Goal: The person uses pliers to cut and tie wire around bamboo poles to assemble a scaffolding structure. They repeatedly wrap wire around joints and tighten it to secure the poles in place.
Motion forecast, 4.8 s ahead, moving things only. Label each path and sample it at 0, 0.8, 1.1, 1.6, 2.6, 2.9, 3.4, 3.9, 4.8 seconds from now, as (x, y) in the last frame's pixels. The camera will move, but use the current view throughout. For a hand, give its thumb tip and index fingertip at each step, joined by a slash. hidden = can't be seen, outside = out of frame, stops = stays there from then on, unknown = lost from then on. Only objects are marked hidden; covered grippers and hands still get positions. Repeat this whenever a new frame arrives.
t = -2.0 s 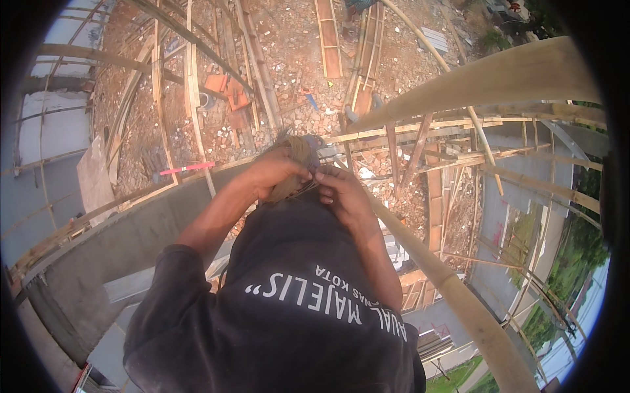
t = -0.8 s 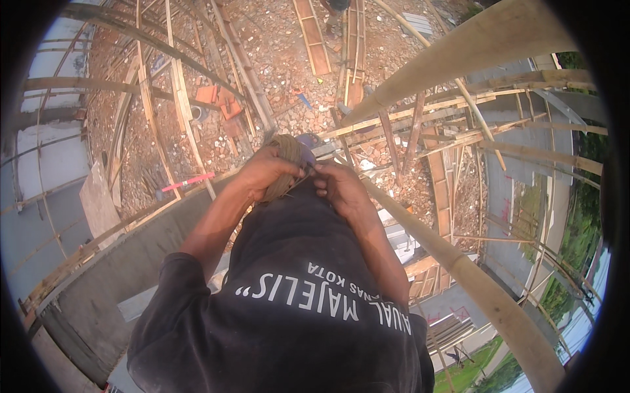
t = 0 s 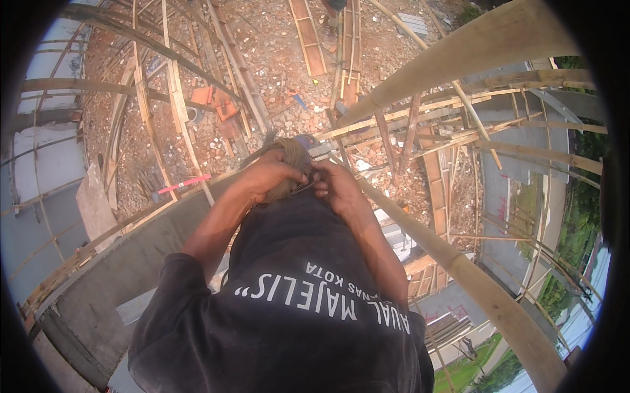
coiled bundle of tie wire: (287, 167) (290, 164) (290, 165) (290, 167) (286, 156) (283, 141) (276, 131) (284, 126) (281, 141)
length of tie wire: hidden hidden hidden hidden hidden hidden (318, 158) (317, 141) (345, 175)
left hand: (304, 177)/(309, 167) (307, 162)/(312, 158) (308, 146)/(312, 156) (305, 135)/(316, 155) (307, 149)/(310, 162) (316, 154)/(317, 166) (310, 141)/(313, 152) stops
right hand: (316, 162)/(315, 166) (319, 163)/(313, 167) (319, 161)/(313, 167) (318, 159)/(311, 167) (308, 144)/(304, 152) (313, 139)/(307, 149) (324, 143)/(325, 157) (321, 131)/(322, 150) (387, 173)/(370, 190)

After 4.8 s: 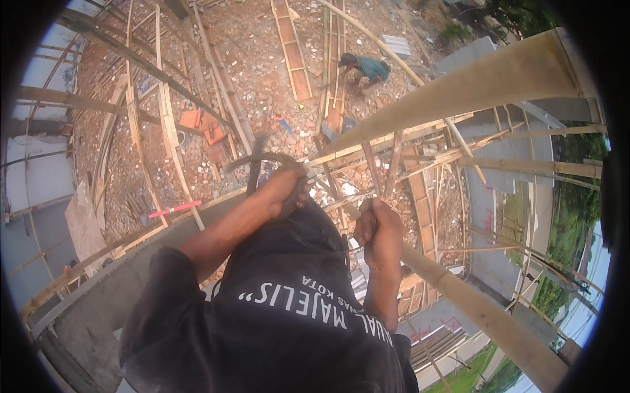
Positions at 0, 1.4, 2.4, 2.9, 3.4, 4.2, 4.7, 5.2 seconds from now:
coiled bundle of tie wire: (278, 169) (322, 199) (318, 188) (306, 190) (293, 177) (292, 174) (292, 175) (301, 175)
length of tie wire: (340, 201) (428, 247) (439, 237) (413, 226) (460, 207) (479, 184) (482, 173) (442, 214)
left hand: (305, 167)/(306, 177) (383, 240)/(381, 247) (367, 217)/(371, 217) (354, 219)/(361, 210) (278, 202)/(275, 196) (286, 201)/(290, 195) (291, 197)/(291, 192) (300, 206)/(299, 197)
right hand: (378, 198)/(363, 215) (469, 242)/(469, 218) (483, 244)/(485, 223) (447, 218)/(440, 214) (453, 214)/(434, 207) (484, 191)/(472, 182) (484, 176)/(469, 170) (521, 205)/(513, 197)

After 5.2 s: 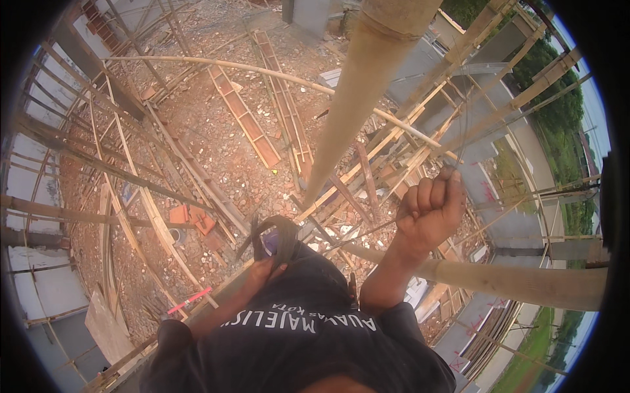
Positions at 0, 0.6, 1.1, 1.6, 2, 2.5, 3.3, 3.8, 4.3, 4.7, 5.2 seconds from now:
coiled bundle of tie wire: (278, 241) (284, 241) (287, 240) (283, 253) (279, 249) (262, 241) (255, 243) (259, 243) stops
length of tie wire: (384, 226) (389, 232) (403, 240) (394, 261) (359, 277) (354, 276) (346, 274) (336, 274) (322, 288) (320, 289) (338, 293)
left hand: (286, 267)/(283, 260) (293, 272)/(285, 269) (294, 273)/(288, 266) (256, 251)/(254, 258) (259, 244)/(258, 244) (231, 232)/(231, 231) (217, 223)/(220, 222) (224, 230)/(224, 229) (236, 237)/(232, 238) (239, 244)/(238, 246) (243, 245)/(241, 246)
right hand: (460, 176)/(444, 175) (490, 168)/(478, 161) (512, 173)/(503, 178) (479, 193)/(460, 173) (439, 230)/(422, 217) (422, 236)/(403, 247) (411, 233)/(395, 249) (405, 235)/(386, 252) (385, 256)/(383, 288) (386, 269)/(386, 301) (388, 271)/(391, 301)

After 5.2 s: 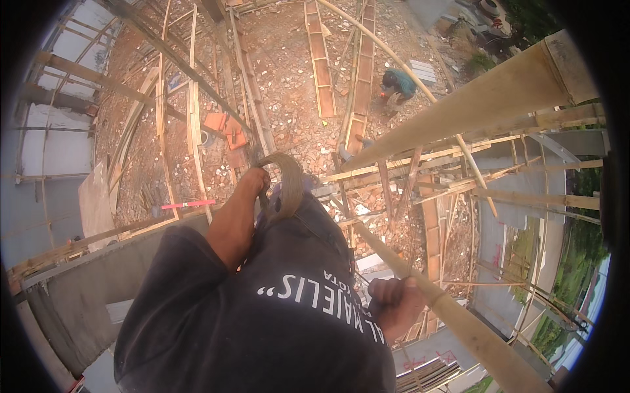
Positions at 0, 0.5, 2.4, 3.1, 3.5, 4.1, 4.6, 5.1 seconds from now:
coiled bundle of tie wire: (285, 185) (290, 182) (297, 182) (291, 182) (342, 192) stops
length of tie wire: (356, 274) (371, 284) (525, 355) (472, 329) (453, 345) (442, 305) (433, 245) (415, 269)
left hand: (268, 176)/(265, 176) (274, 175)/(272, 175) (267, 159)/(272, 164) (263, 161)/(269, 169) (304, 102)/(306, 110) (472, 252)/(467, 266) (492, 220)/(498, 225) (484, 276)/(484, 279)
right hand: (415, 277)/(400, 307) (426, 289)/(407, 317) unknown

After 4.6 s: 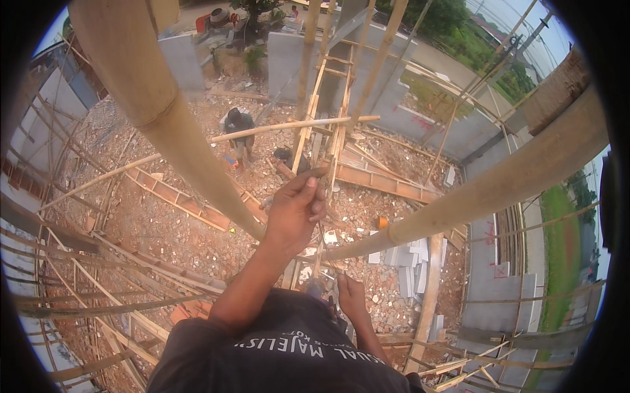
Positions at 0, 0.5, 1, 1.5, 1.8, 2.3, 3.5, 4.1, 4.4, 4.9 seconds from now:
length of tie wire: (323, 236) (336, 261) (360, 268) (367, 270) (374, 259) (389, 265) (452, 289) (380, 299) (439, 306) (443, 335)
left hand: (311, 180)/(323, 172) (352, 215)/(361, 211) (392, 237)/(389, 240) (399, 232)/(398, 236) (399, 226)/(400, 228) (385, 197)/(394, 202) (461, 277)/(463, 284) (447, 263)/(449, 269) (438, 268)/(440, 275) (454, 258)/(453, 268)
right hand: (341, 276)/(339, 287) (342, 274)/(339, 284) (355, 279)/(360, 272) (364, 286)/(366, 282) (370, 274)/(369, 264) (391, 288)/(394, 283) (420, 305)/(423, 295) (371, 305)/(373, 297) (467, 308)/(477, 306) (463, 348)/(475, 352)

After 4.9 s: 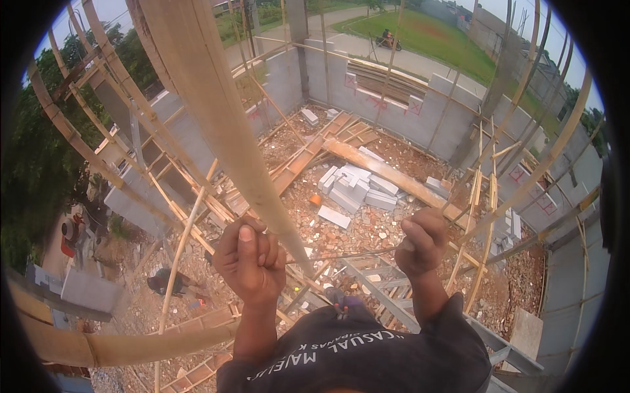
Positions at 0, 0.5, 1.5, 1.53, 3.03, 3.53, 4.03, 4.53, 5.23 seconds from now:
length of tie wire: (340, 258) (315, 265) (251, 284) (238, 276) (294, 224) (244, 257) (276, 248) (274, 250) (239, 275)
left hand: (240, 229)/(260, 227) (221, 195)/(240, 193) (160, 217)/(180, 202) (160, 212)/(177, 199) (180, 202)/(195, 190) (147, 192)/(159, 178) (205, 230)/(221, 225) (222, 232)/(245, 232) (144, 216)/(155, 209)
right hand: (400, 222)/(405, 216) (377, 271)/(372, 270) (319, 341)/(312, 339) (325, 330)/(318, 328) (368, 194)/(366, 187) (308, 291)/(302, 288) (315, 232)/(312, 227) (302, 257)/(294, 251) (333, 306)/(323, 305)

